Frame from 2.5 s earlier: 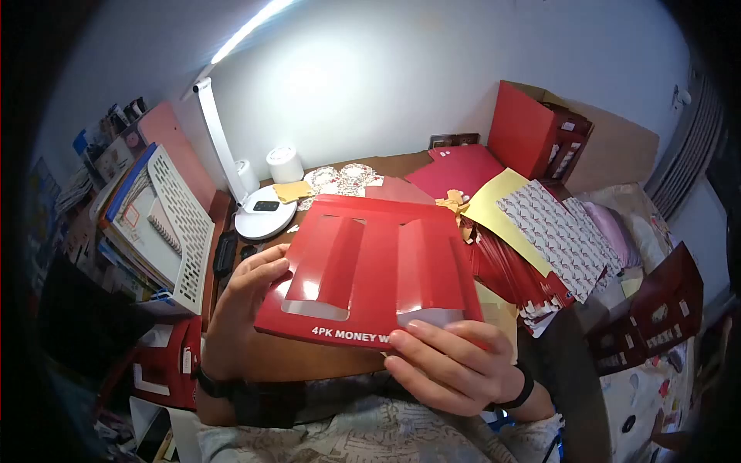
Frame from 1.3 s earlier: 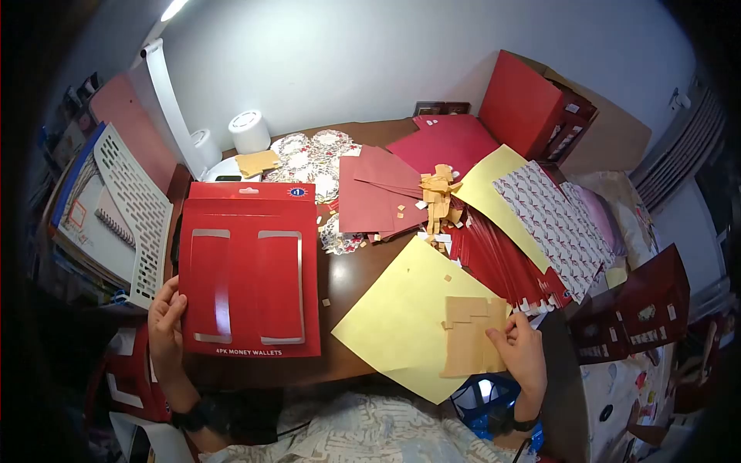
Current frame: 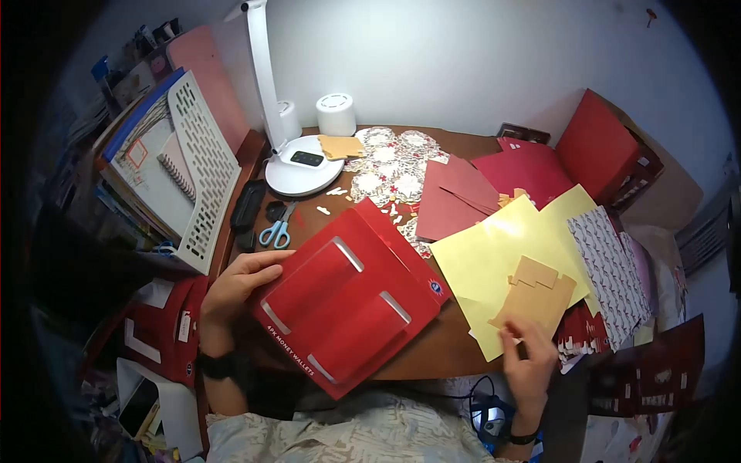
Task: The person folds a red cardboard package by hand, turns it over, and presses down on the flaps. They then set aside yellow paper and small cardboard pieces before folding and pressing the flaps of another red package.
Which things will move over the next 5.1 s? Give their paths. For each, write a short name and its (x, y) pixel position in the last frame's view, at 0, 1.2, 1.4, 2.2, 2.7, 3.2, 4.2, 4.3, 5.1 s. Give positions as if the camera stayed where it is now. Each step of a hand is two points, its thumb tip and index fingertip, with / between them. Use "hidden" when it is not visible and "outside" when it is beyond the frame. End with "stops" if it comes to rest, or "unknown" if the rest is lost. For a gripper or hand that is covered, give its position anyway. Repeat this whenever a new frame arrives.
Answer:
red cardboard money wallet package: (347, 299) (392, 328) (408, 319) (419, 309) (417, 312) (420, 312) (427, 315) stops
large yellow paper sheet: (505, 269) (510, 253) stops
left hand: (277, 268)/(295, 255) (357, 281)/(368, 266) (366, 281)/(372, 245) (409, 337)/(426, 282) (412, 339)/(424, 285) (413, 341)/(431, 284) (416, 342)/(438, 290) (415, 343)/(434, 292) (425, 350)/(442, 291)
right hand: (502, 334)/(510, 314) (444, 321)/(452, 301) (450, 318)/(458, 305) (453, 316)/(445, 300) (451, 321)/(445, 301) (455, 325)/(445, 302) (472, 340)/(451, 310) (467, 335)/(448, 309) (465, 335)/(449, 305)

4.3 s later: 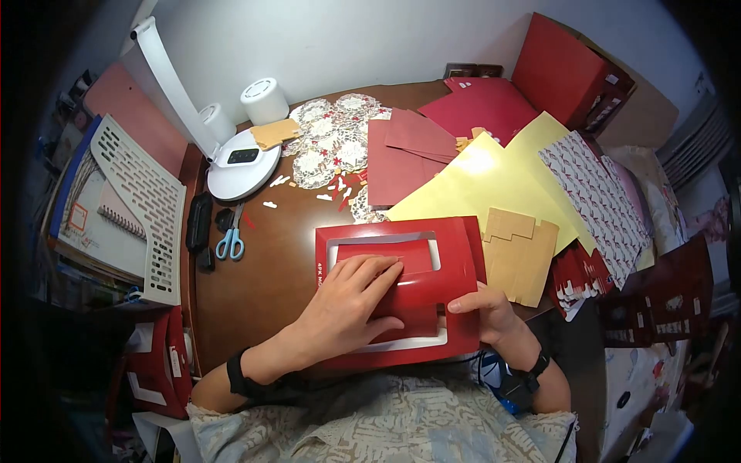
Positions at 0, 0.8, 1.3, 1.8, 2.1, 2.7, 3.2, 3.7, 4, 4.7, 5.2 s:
left hand: (392, 326)/(397, 267) (404, 332)/(405, 264) (404, 332)/(403, 267) (404, 331)/(403, 268) (404, 329)/(403, 268) (375, 333)/(378, 274) (376, 327)/(381, 275) (375, 329)/(380, 284) (369, 327)/(380, 284) stops
right hand: (447, 306)/(421, 280) (444, 307)/(421, 275) (443, 305)/(423, 274) (463, 306)/(475, 255) (416, 320)/(414, 269) (418, 318)/(414, 274) (412, 320)/(404, 278) (412, 319)/(406, 285) (411, 318)/(409, 289) (416, 315)/(408, 290) (418, 322)/(407, 290)

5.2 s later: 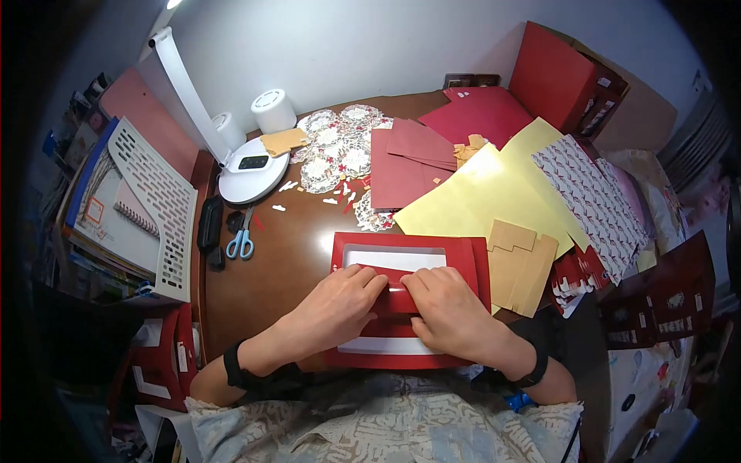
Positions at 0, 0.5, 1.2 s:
left hand: (369, 318)/(382, 284) (367, 310)/(376, 290) (368, 302)/(380, 283)
right hand: (418, 316)/(407, 285) (417, 309)/(409, 292) (420, 300)/(414, 292)

